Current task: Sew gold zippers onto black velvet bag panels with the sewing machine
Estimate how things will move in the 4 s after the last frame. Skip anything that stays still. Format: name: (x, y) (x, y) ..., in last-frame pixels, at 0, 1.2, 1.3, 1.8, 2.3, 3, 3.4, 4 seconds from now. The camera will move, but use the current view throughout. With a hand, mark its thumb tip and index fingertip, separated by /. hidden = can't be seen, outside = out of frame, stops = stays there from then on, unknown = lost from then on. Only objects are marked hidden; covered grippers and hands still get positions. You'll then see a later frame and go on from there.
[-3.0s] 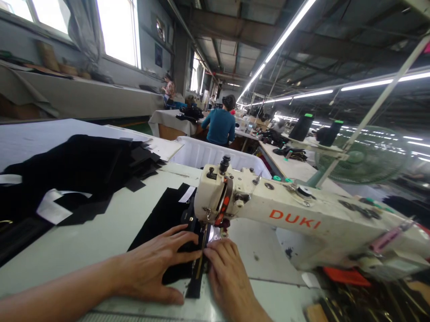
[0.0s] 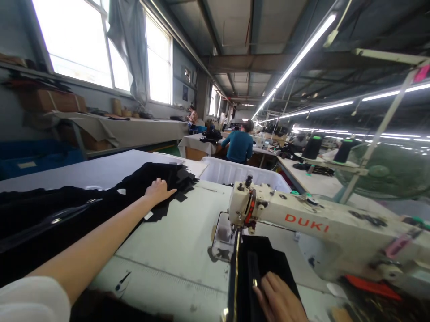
black velvet bag panel assembly with gold zipper: (252, 277) (231, 268) (231, 268) (232, 265) (232, 265) (233, 262) (232, 262) (232, 256)
left hand: (176, 186)/(174, 183) (225, 275)/(234, 250) (224, 275)/(235, 250) (226, 273)/(237, 246) unknown
right hand: (254, 288)/(252, 287) (236, 273)/(231, 255) (237, 274)/(231, 255) (242, 275)/(233, 253) (244, 272)/(234, 249) (245, 274)/(233, 248) (246, 275)/(232, 249) (243, 262)/(232, 241)

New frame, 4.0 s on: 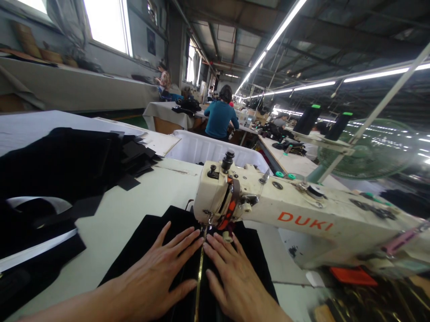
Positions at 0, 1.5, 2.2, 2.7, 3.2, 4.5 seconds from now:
black velvet bag panel assembly with gold zipper: (200, 268) (193, 288) (193, 309) (194, 300) (191, 302) (193, 298)
left hand: (191, 280)/(208, 244) outside/(184, 320) outside outside outside outside
right hand: (215, 272)/(202, 246) outside/(200, 307) outside outside/(178, 319) outside outside

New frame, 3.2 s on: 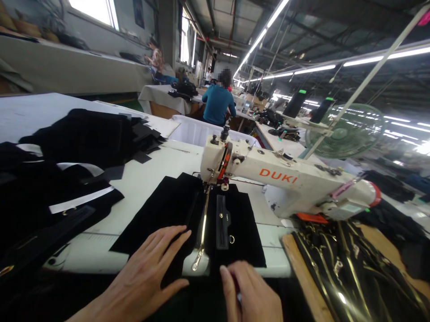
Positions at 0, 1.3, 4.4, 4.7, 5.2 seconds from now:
black velvet bag panel assembly with gold zipper: (200, 224) (201, 224) (202, 213) (203, 204) (203, 195)
left hand: (183, 270)/(191, 237) (173, 261)/(200, 248) (187, 239)/(206, 227) (191, 238)/(209, 216) (186, 234)/(205, 207)
right hand: (219, 267)/(216, 261) (211, 259)/(208, 233) (217, 216)/(201, 200) (218, 224)/(200, 211) (216, 222)/(201, 213)

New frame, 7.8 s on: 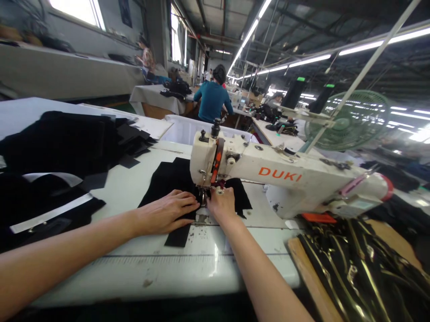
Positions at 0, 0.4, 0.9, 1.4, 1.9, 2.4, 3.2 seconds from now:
black velvet bag panel assembly with gold zipper: (196, 191) (195, 191) (195, 191) (195, 193) (194, 187) (194, 186) (193, 183)
left hand: (193, 221)/(203, 208) (188, 217)/(204, 206) (188, 208)/(199, 203) (185, 214)/(203, 206) (185, 208)/(203, 200) (184, 206)/(203, 199) (183, 200)/(194, 194)
right hand: (209, 193)/(211, 194) (207, 205)/(201, 200) (204, 204)/(202, 206) (204, 203)/(202, 204) (205, 201)/(200, 199) (207, 200)/(200, 195) (212, 199)/(207, 200)

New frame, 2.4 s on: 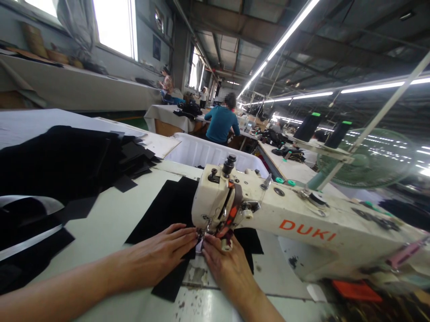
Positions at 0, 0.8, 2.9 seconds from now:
black velvet bag panel assembly with gold zipper: (193, 225) (193, 220) outside
left hand: (178, 253)/(203, 244) (177, 247)/(192, 238) outside/(150, 290)
right hand: (207, 247)/(200, 239) (214, 244)/(207, 245) outside

